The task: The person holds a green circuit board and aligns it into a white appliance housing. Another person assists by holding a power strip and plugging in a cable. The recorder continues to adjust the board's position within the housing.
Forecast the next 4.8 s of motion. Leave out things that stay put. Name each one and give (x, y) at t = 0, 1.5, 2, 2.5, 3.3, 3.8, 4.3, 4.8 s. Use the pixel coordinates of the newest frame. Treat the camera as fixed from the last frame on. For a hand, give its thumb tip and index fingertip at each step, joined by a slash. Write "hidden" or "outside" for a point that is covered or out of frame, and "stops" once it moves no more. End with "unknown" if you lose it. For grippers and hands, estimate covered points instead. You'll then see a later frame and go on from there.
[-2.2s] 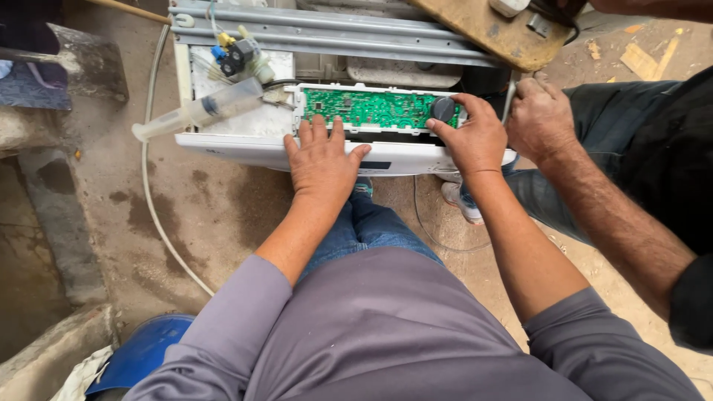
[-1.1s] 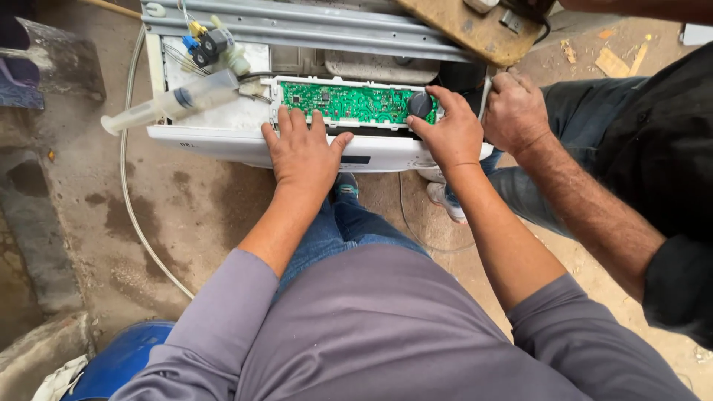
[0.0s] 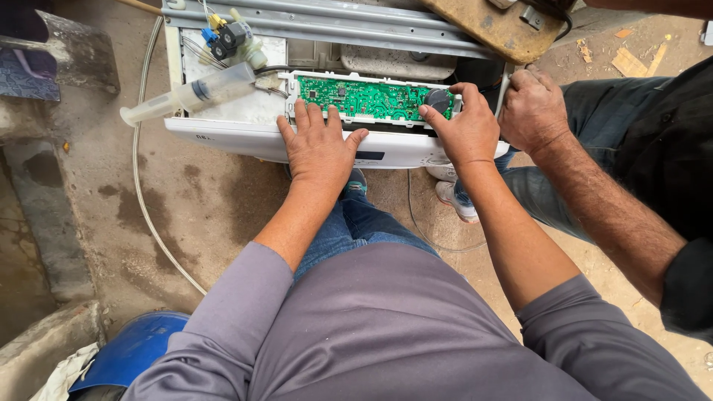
left hand: (364, 129)/(331, 110) (365, 127)/(332, 110) (366, 127)/(332, 110) (364, 127)/(332, 108) (285, 100)/(270, 98) (276, 95)/(264, 97) stops

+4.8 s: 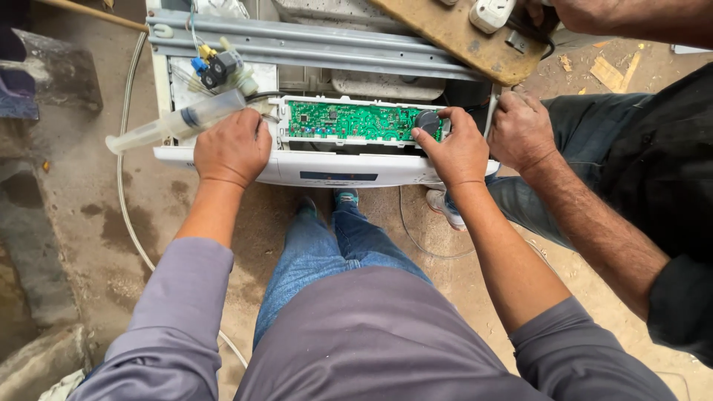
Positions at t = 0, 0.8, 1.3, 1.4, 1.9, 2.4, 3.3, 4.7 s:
green circuit board in white frame: (364, 121) (365, 118) (365, 115) (367, 113) (372, 111) (371, 109) (375, 104) (370, 114)
solenoid valve with blue and yellow connectors: (221, 69) (221, 69) (221, 69) (221, 69) (221, 69) (221, 69) (183, 7) outside
left hand: (264, 125)/(252, 129) (264, 120)/(249, 125) (266, 115)/(251, 120) (266, 112)/(251, 117) (273, 112)/(260, 114) (274, 111)/(265, 102) (226, 29)/outside outside
right hand: (414, 133)/(442, 117) (414, 129)/(443, 118) (415, 126)/(443, 117) (415, 126)/(443, 115) (420, 123)/(445, 109) (420, 120)/(446, 107) (420, 118)/(448, 107) (421, 125)/(447, 116)

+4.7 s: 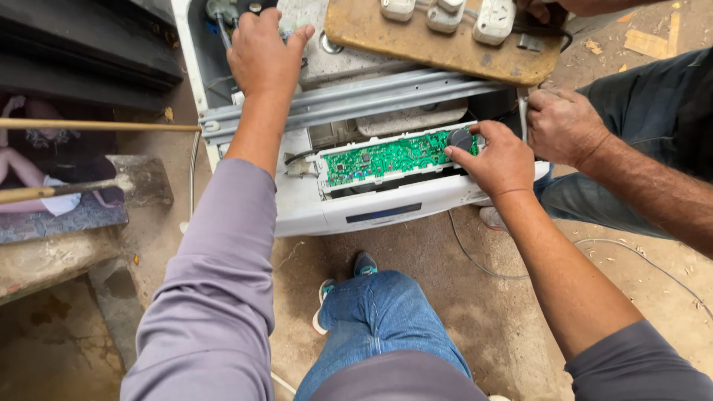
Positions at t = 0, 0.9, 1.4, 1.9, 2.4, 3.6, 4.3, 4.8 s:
solenoid valve with blue and yellow connectors: (284, 36) (290, 46) (287, 40) (288, 62) stops
left hand: (307, 27)/(276, 16) (303, 67)/(282, 41) (302, 64)/(282, 21) (334, 146)/(314, 118) (350, 186)/(331, 150) (330, 182)/(331, 185) (324, 177)/(329, 176) (326, 170)/(328, 176)

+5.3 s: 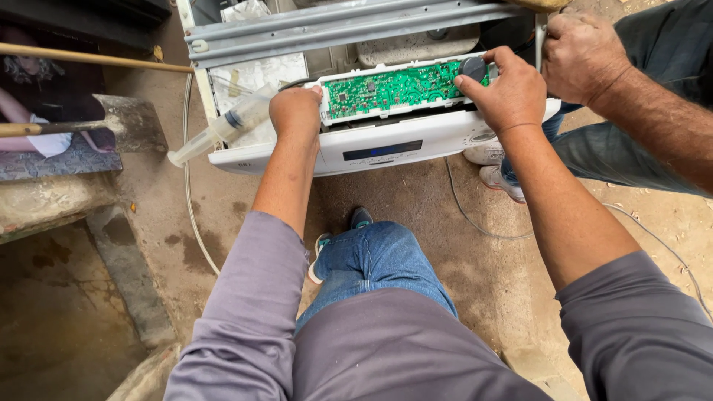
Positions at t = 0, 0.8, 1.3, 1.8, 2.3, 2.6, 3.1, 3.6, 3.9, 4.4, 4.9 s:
left hand: (315, 91)/(317, 95) (324, 110)/(318, 90) (324, 112)/(317, 89) (322, 112)/(315, 90) (320, 110)/(313, 88) (323, 99)/(316, 78) outside outside outside outside outside
right hand: (462, 79)/(488, 66) (463, 83)/(489, 66) (458, 89)/(478, 60) (461, 88)/(481, 59) (455, 90)/(478, 61) (455, 87)/(480, 58) (458, 84)/(480, 56) (457, 86)/(478, 58) (457, 85)/(478, 59) (455, 85)/(478, 58) (456, 86)/(472, 57)

